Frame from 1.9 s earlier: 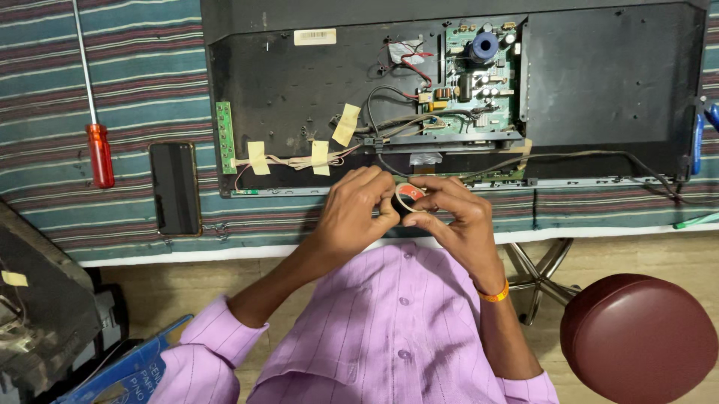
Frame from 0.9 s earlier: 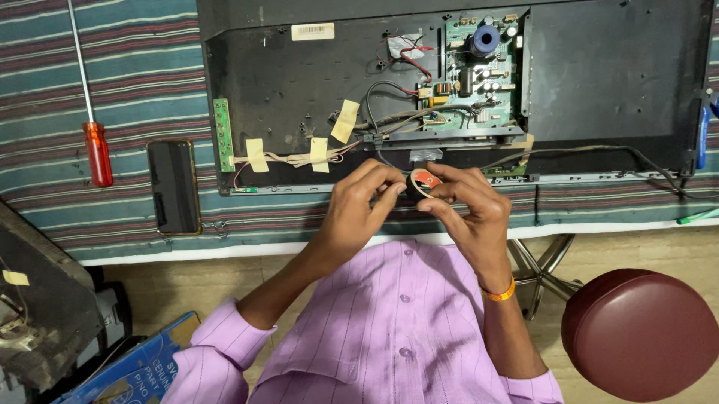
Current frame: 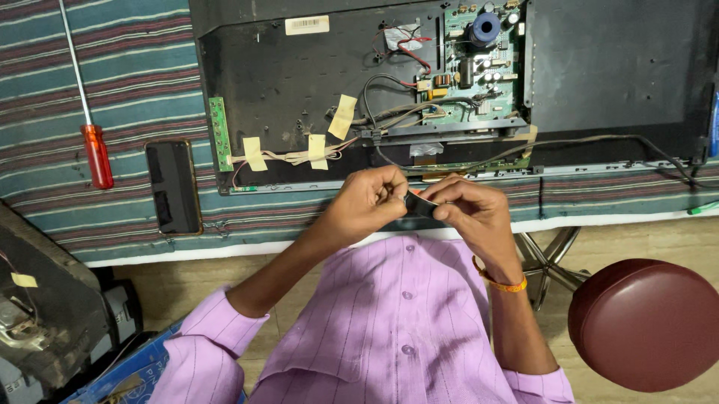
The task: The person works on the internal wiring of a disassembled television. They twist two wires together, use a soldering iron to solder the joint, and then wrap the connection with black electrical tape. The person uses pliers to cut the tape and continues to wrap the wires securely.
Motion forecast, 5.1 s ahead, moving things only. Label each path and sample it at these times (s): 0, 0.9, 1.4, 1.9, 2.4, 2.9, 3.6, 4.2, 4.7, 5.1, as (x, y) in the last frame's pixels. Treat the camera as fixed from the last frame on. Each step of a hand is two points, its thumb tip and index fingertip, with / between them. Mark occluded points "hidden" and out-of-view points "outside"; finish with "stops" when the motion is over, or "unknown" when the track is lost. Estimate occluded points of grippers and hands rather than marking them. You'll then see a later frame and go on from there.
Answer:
black electrical tape roll with red core: (420, 203) (429, 178) (429, 204) (441, 197) (492, 145) (495, 78) outside outside outside outside
thin red and black wires: (410, 50) (410, 50) (410, 50) (410, 50) (410, 50) outside outside outside outside (408, 11)
left hand: (404, 205)/(395, 204) (408, 181)/(407, 174) (410, 204)/(402, 200) (414, 176)/(410, 184) (391, 41)/(388, 12) outside (393, 5)/(393, 1) outside (393, 12)/(394, 15) (405, 3)/(407, 10)
right hand: (432, 210)/(430, 205) (429, 195)/(438, 191) (442, 213)/(443, 212) (463, 208)/(451, 206) (514, 155)/(501, 156) (517, 84)/(514, 73) outside outside outside (403, 22)/outside

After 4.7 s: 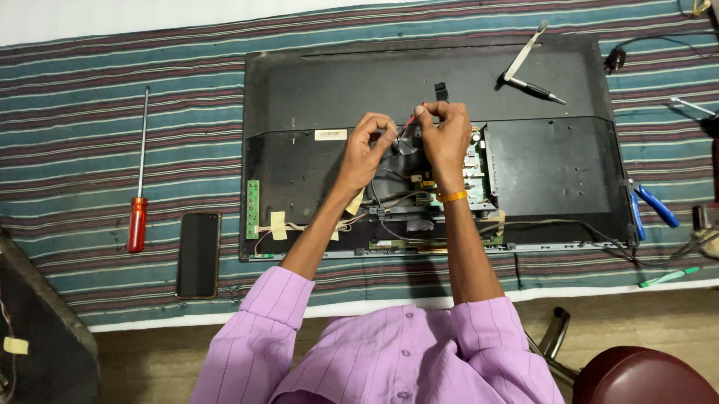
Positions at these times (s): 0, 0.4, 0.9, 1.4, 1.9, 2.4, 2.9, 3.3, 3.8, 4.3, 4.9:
black electrical tape roll with red core: (442, 97) (431, 108) (453, 108) (448, 112) (446, 111) (444, 111) (441, 112) (452, 120) (421, 119) (434, 144) (416, 148)
thin red and black wires: (407, 123) (405, 132) (418, 134) (417, 136) (414, 137) (412, 136) (409, 135) (405, 118) (401, 119) (405, 120) (404, 133)
left hand: (394, 132)/(394, 133) (402, 127)/(403, 131) (410, 126)/(414, 147) (408, 130)/(413, 142) (404, 135)/(408, 141) (406, 136)/(400, 146) (396, 129)/(405, 141) (389, 124)/(395, 126) (393, 126)/(396, 126) (394, 124)/(397, 126) (401, 139)/(402, 121)
right hand: (420, 108)/(428, 106) (402, 138)/(409, 124) (426, 137)/(431, 125) (423, 141)/(428, 127) (422, 140)/(427, 128) (421, 139)/(426, 126) (420, 138)/(425, 126) (428, 139)/(430, 127) (398, 145)/(402, 131) (427, 156)/(451, 136) (412, 160)/(421, 139)

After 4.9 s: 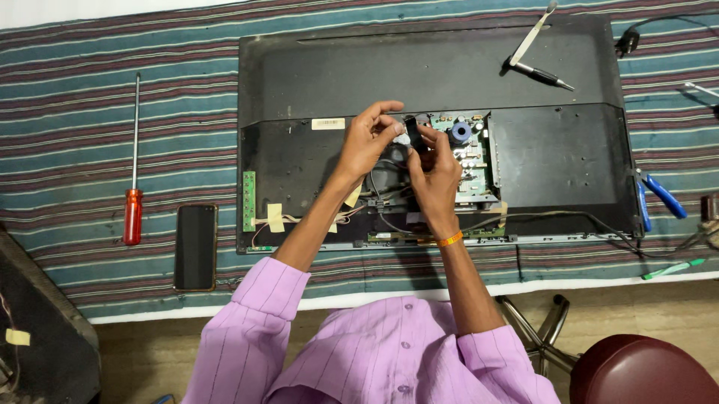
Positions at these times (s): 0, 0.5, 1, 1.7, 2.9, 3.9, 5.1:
black electrical tape roll with red core: (417, 137) (417, 138) (411, 136) (403, 143) (405, 140) (408, 138) (404, 98)
left hand: (401, 127)/(402, 108) (401, 128)/(406, 122) (399, 123)/(400, 123) (401, 126)/(401, 120) (402, 125)/(399, 124) (397, 122)/(398, 118) (396, 119)/(398, 129)
right hand: (412, 150)/(422, 128) (413, 152)/(419, 129) (413, 152)/(420, 135) (412, 131)/(413, 125) (417, 127)/(414, 120) (405, 152)/(425, 108) (408, 125)/(414, 103)

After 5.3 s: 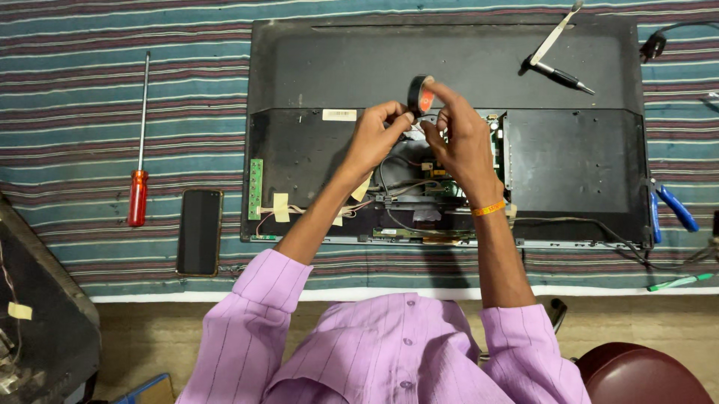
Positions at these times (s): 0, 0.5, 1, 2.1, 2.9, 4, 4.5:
black electrical tape roll with red core: (421, 95) (429, 107) (428, 117) (418, 121) (434, 100) (419, 114) (416, 131)
left hand: (413, 114)/(409, 127) (415, 128)/(418, 124) (413, 125)/(415, 112) (408, 106)/(405, 105) (415, 114)/(415, 115) (405, 109)/(409, 120) (407, 113)/(402, 117)
right hand: (424, 125)/(431, 83) (429, 130)/(437, 84) (428, 134)/(435, 97) (431, 138)/(436, 105) (455, 107)/(440, 93) (416, 132)/(424, 123) (419, 140)/(423, 139)

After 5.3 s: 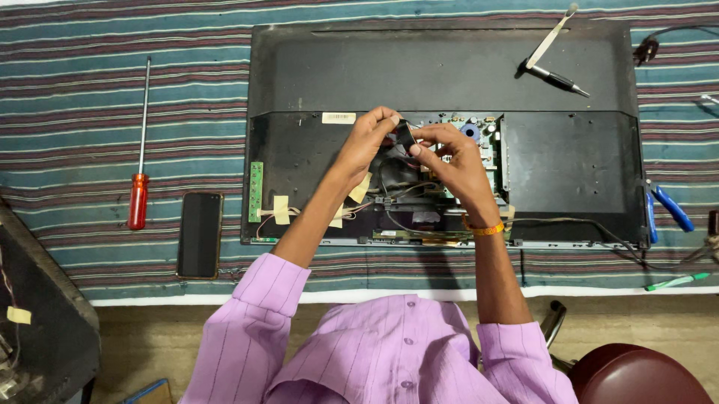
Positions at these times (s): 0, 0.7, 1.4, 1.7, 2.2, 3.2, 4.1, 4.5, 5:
black electrical tape roll with red core: (407, 137) (411, 135) (420, 114) (423, 107) (422, 120) (418, 135) (413, 140) stops
thin red and black wires: (400, 119) (403, 121) (408, 124) (410, 128) (410, 123) (410, 124) (414, 127) (414, 124) (411, 129)
left hand: (397, 117)/(400, 124) (402, 118)/(407, 131) (406, 121)/(407, 130) (403, 124)/(407, 133) (405, 117)/(406, 129) (408, 122)/(401, 126) (417, 134)/(412, 127) (412, 126)/(407, 125) (409, 127)/(407, 130)
right hand: (412, 149)/(410, 130) (407, 161)/(425, 149) (421, 124)/(433, 123) (409, 144)/(421, 129) (411, 139)/(420, 129) (419, 139)/(433, 129) (423, 130)/(426, 123) (425, 127)/(423, 119) (425, 148)/(424, 128)

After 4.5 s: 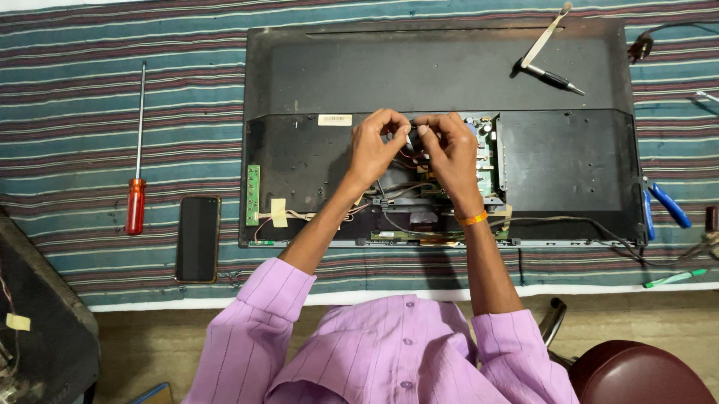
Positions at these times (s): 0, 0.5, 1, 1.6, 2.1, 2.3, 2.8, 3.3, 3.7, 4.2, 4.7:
black electrical tape roll with red core: (412, 141) (411, 143) (426, 145) (479, 124) stops
thin red and black wires: (410, 125) (407, 130) (418, 140) (416, 137) (418, 140) (418, 140) (419, 143) (421, 141) (428, 142) (434, 151) (435, 147)
left hand: (408, 127)/(403, 126) (405, 128)/(404, 131) (414, 153)/(414, 139) (409, 130)/(405, 130) (411, 133)/(406, 133) (412, 135)/(407, 133) (414, 138)/(414, 132) (407, 137)/(414, 128) (416, 138)/(427, 131) (422, 156)/(423, 147) (432, 162)/(432, 135)
right hand: (421, 128)/(419, 120) (421, 148)/(420, 129) (438, 131)/(440, 133) (417, 150)/(426, 131) (426, 150)/(428, 140) (425, 149)/(428, 141) (418, 156)/(421, 127) (441, 150)/(443, 141) (439, 158)/(442, 136) (445, 151)/(444, 137) (448, 144)/(448, 140)

